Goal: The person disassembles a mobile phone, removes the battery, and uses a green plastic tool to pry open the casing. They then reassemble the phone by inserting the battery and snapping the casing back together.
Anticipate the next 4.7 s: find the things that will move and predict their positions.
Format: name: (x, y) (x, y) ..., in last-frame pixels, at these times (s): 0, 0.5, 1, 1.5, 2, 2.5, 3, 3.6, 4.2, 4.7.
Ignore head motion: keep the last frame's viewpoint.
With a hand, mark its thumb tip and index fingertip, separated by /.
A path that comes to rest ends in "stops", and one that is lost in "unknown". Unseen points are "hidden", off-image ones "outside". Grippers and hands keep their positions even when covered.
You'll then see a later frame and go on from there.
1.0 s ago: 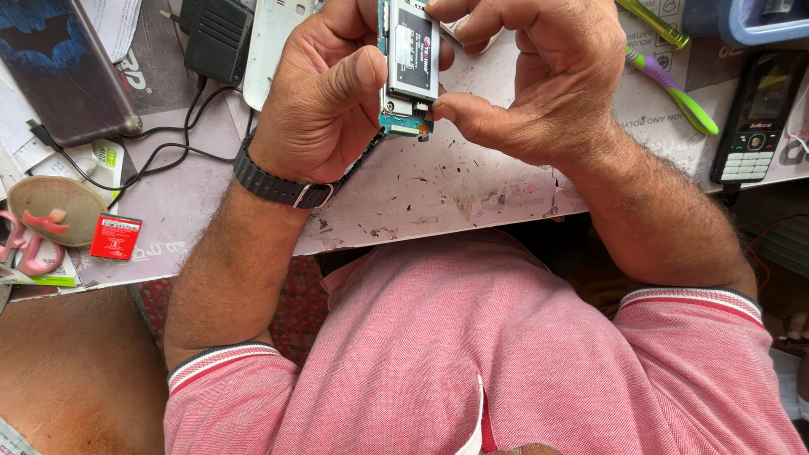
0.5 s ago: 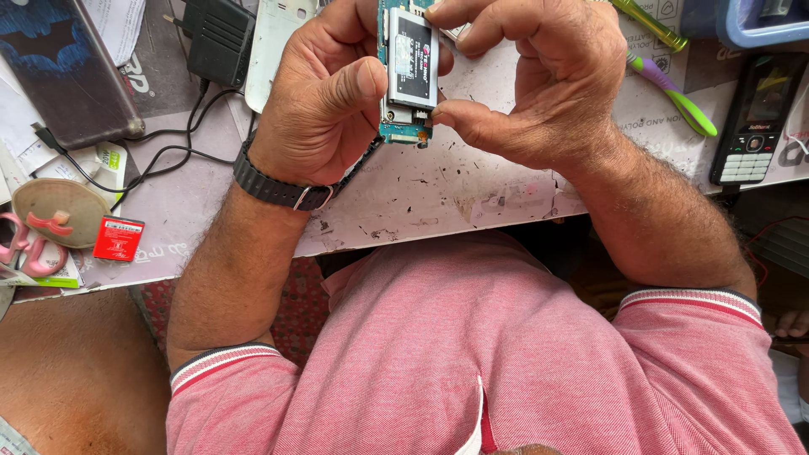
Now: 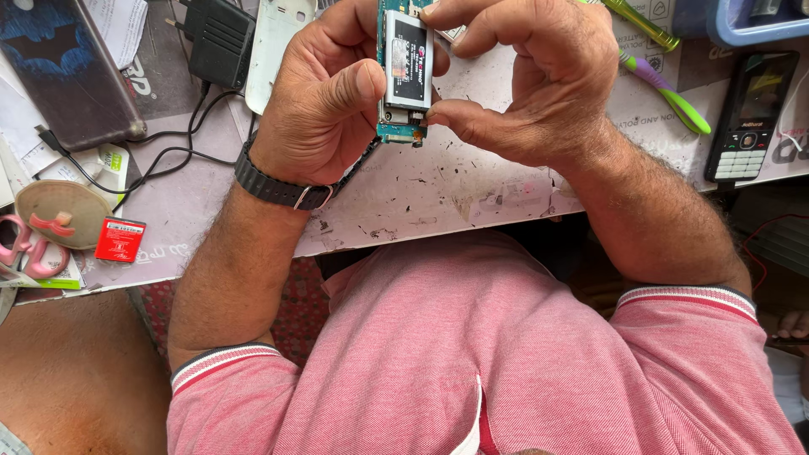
phone circuit board with screen and battery: (404, 68) (407, 68) (409, 72) (413, 73) (418, 57) (415, 46) (394, 34) (413, 42) (423, 49) (421, 51)
left hand: (364, 80)/(402, 42) (370, 78)/(402, 47) (385, 76)/(402, 51) (393, 86)/(405, 49) (405, 58)/(408, 37) (389, 50)/(371, 59) (380, 28)/(320, 63) (416, 35)/(357, 68) (425, 38)/(369, 69) (425, 42)/(366, 74)
right hand: (420, 113)/(467, 47) (421, 115)/(465, 49) (429, 109)/(466, 60) (436, 100)/(454, 55) (435, 93)/(476, 4) (427, 102)/outside (467, 47)/(452, 8) (448, 41)/(440, 36) (447, 37)/(444, 49) (443, 42)/(446, 56)

